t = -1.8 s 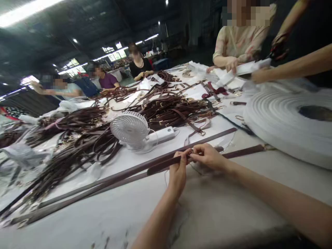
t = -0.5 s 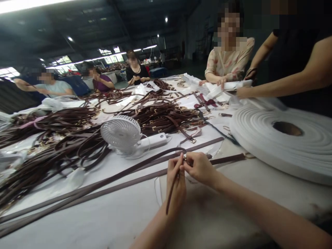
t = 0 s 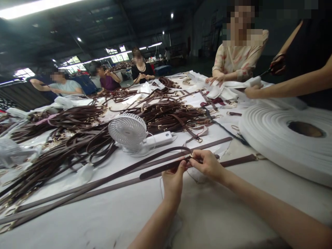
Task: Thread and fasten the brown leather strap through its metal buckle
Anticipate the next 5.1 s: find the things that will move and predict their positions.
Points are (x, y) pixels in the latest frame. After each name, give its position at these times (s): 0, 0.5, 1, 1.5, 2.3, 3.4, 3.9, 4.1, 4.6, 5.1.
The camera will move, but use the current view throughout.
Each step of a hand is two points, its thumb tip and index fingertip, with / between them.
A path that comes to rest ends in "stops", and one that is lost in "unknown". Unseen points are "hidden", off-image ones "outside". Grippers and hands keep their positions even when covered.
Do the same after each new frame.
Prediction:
brown leather strap with metal buckle: (124, 171) (129, 167) (144, 159) (108, 170) (111, 214) (109, 221) (113, 220) (113, 220) (124, 215) (186, 185)
left hand: (185, 160)/(183, 157) (190, 167)/(192, 163) (185, 168)/(193, 157) (193, 173)/(196, 177) (182, 162)/(184, 155) (169, 157)/(175, 150) (168, 157)/(179, 154) (167, 156)/(179, 157) (177, 164)/(186, 157) (184, 163)/(189, 157)
right hand: (190, 160)/(198, 164) (191, 165)/(199, 169) (190, 172)/(196, 161) (197, 174)/(195, 172) (185, 172)/(181, 170) (178, 164)/(182, 175) (178, 163)/(183, 174) (178, 165)/(181, 174) (179, 163)/(184, 175) (184, 159)/(181, 157)

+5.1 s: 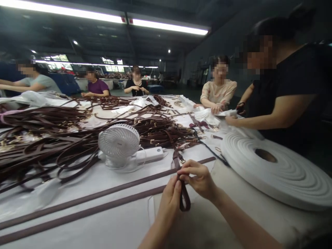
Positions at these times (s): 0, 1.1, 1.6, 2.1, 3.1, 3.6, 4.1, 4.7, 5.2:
brown leather strap with metal buckle: (184, 204) (183, 205) (138, 231) (123, 244) (99, 239) (96, 223) (98, 220) (97, 218) (89, 220)
left hand: (181, 180)/(185, 174) (183, 181)/(184, 191) (180, 177)/(189, 183) (178, 178)/(187, 187) (188, 186)/(184, 177) (182, 183)/(177, 173) (183, 184)/(182, 173) (171, 173)/(177, 168) (170, 187)/(175, 183)
right hand: (183, 175)/(180, 174) (188, 182)/(188, 180) (197, 161)/(199, 161) (188, 163)/(187, 164) (193, 176)/(189, 184) (185, 175)/(193, 189) (186, 176)/(191, 190) (180, 180)/(180, 192) (177, 184)/(174, 190)

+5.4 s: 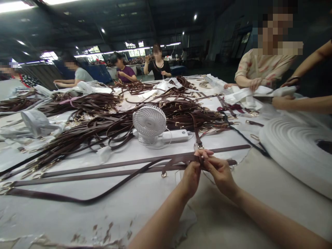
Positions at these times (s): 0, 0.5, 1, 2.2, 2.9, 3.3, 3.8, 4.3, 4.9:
brown leather strap with metal buckle: (132, 176) (137, 170) (141, 159) (144, 155) (143, 156) (140, 157) (137, 158) (148, 152) (156, 147)
left hand: (201, 165)/(206, 160) (195, 152)/(197, 147) (205, 156)/(201, 155) (209, 162)/(206, 162) (202, 160)/(202, 162) (206, 162)/(205, 169) (204, 158)/(198, 152) (207, 158)/(207, 156) (200, 158)/(202, 153)
right hand: (203, 163)/(199, 166) (206, 157)/(204, 159) (207, 159)/(208, 153) (215, 145)/(212, 149) (207, 153)/(204, 152) (211, 157)/(208, 153) (214, 155)/(205, 153) (213, 155)/(211, 155) (211, 160)/(210, 157)

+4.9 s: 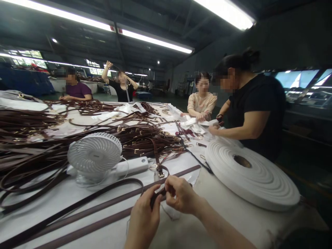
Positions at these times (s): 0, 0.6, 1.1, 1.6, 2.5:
brown leather strap with metal buckle: (101, 193) (56, 222) (36, 234) (35, 234) (52, 218)
left hand: (159, 195)/(161, 187) (164, 200)/(166, 195) (158, 199)/(159, 194) (158, 202)/(157, 200) (160, 196)/(157, 196)
right hand: (170, 194)/(168, 192) (172, 197)/(171, 196) (161, 200)/(163, 195) (164, 192)/(163, 191) (176, 182)/(177, 182)

